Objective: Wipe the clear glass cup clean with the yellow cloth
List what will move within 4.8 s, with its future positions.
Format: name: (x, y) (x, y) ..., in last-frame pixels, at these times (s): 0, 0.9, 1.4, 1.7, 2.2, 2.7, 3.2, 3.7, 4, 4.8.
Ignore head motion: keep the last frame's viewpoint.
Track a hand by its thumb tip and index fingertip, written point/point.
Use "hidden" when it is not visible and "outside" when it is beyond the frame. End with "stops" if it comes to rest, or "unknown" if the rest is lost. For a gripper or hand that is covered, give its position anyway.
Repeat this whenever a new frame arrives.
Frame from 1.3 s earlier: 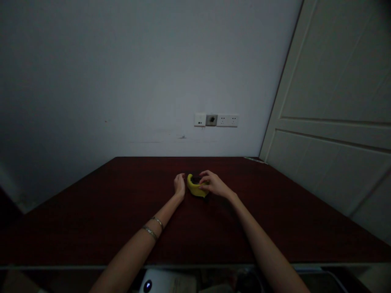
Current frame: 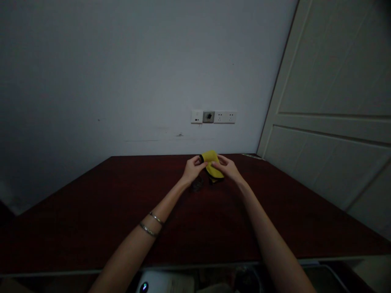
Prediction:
yellow cloth with black trim: (213, 164) (220, 164) (211, 163) (212, 154) (201, 162) (199, 164) (199, 167) (199, 164) (199, 160) (202, 153)
clear glass cup: (197, 184) (195, 181) (194, 180) (196, 169) (197, 157) (195, 159) (193, 156) (191, 153) (189, 151) (185, 152)
right hand: (212, 163)/(212, 156) (220, 162)/(220, 160) (212, 162)/(212, 159) (214, 158)/(212, 149) (211, 167)/(200, 166) (207, 170)/(199, 171) (203, 172)/(198, 171) (199, 162)/(197, 162) (203, 165)/(198, 168) (213, 160)/(199, 152)

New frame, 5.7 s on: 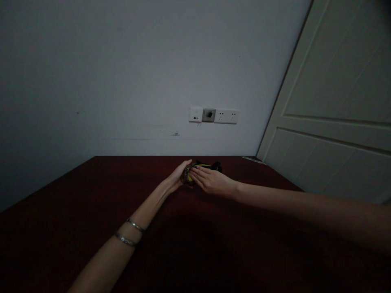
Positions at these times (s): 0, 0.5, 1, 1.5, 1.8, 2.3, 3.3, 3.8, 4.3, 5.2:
yellow cloth with black trim: (195, 171) (188, 174) (195, 182) (193, 179) (196, 180) (195, 170) (190, 176) (194, 178) (199, 172) (193, 188)
clear glass cup: (189, 173) (189, 170) (188, 171) (188, 170) (192, 173) (191, 181) (192, 172) (190, 171) (184, 173) (190, 190)
left hand: (193, 161)/(197, 171) (187, 159)/(195, 162) (186, 162)/(193, 163) (185, 159)/(194, 162) (192, 160)/(197, 166) (196, 168)/(204, 184) (194, 159)/(194, 169) (189, 157)/(195, 163) (185, 158)/(191, 165) (197, 183)/(201, 195)
right hand: (199, 182)/(188, 177) (195, 183)/(187, 177) (194, 179)/(192, 177) (195, 182)/(190, 177) (204, 184)/(200, 186) (208, 180)/(195, 174) (197, 191)/(189, 178) (194, 175)/(188, 175) (203, 172)/(188, 165) (198, 200)/(189, 194)

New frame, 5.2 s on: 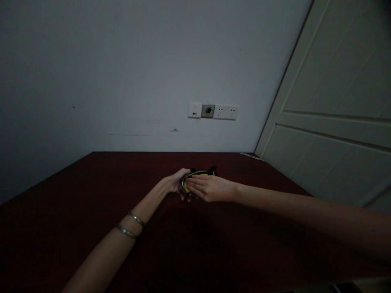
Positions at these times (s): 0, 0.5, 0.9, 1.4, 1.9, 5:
yellow cloth with black trim: (191, 182) (190, 184) (197, 183) (215, 161) (193, 158) (190, 163)
clear glass cup: (188, 184) (190, 181) (188, 174) (186, 166) (187, 171) (185, 165)
left hand: (195, 178)/(198, 189) (196, 168)/(196, 176) unknown
right hand: (195, 193)/(186, 188) (194, 192)/(188, 190) (197, 183)/(187, 180) (218, 164)/(209, 150) (199, 168)/(190, 149) (197, 173)/(188, 161)

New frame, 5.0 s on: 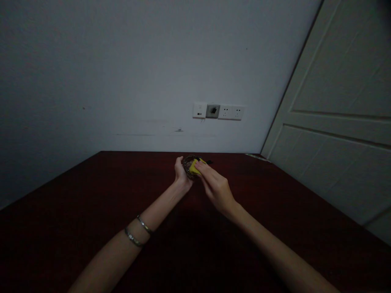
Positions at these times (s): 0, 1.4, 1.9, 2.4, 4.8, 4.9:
yellow cloth with black trim: (195, 167) (175, 170) (191, 157) (190, 171) (185, 173) (189, 175)
right hand: (202, 177)/(193, 165) (182, 176)/(173, 165) (197, 160)/(188, 152) (201, 180)/(189, 176) (193, 184)/(184, 178) (197, 186)/(187, 180)

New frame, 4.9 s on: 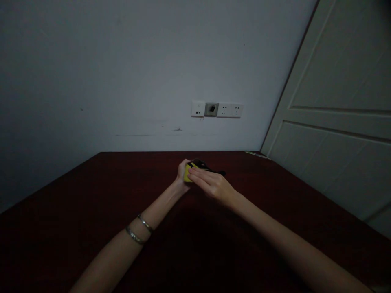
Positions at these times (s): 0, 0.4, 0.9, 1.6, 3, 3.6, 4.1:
yellow cloth with black trim: (189, 173) (205, 173) (194, 165) (209, 172) (213, 174) (213, 166) (232, 151)
clear glass cup: (195, 169) (196, 174) (200, 179) (192, 169) (193, 170) (198, 154) (196, 157)
left hand: (191, 160)/(195, 163) (195, 163)/(203, 167) (200, 164)/(211, 176) (189, 160)/(199, 163) (186, 153)/(199, 163) (190, 145)/(202, 151) (190, 148)/(205, 155)
right hand: (197, 183)/(187, 177) (217, 183)/(206, 178) (205, 174)/(194, 167) (216, 173)/(204, 166) (198, 163)/(199, 167) (201, 149)/(207, 150) (230, 124)/(218, 135)

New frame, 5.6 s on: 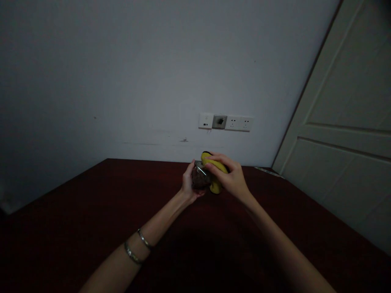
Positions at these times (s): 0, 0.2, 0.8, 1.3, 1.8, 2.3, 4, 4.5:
yellow cloth with black trim: (214, 168) (208, 170) (216, 171) (213, 170) (211, 173) (215, 168) (219, 169) (225, 171)
clear glass cup: (201, 176) (198, 176) (200, 176) (199, 176) (199, 176) (201, 174) (204, 172) (211, 167)
right hand: (205, 168)/(204, 163) (202, 176)/(199, 168) (207, 170)/(206, 165) (204, 178)/(202, 172) (204, 181)/(200, 175) (206, 173)/(205, 169) (201, 191)/(212, 160) (208, 176)/(222, 154)

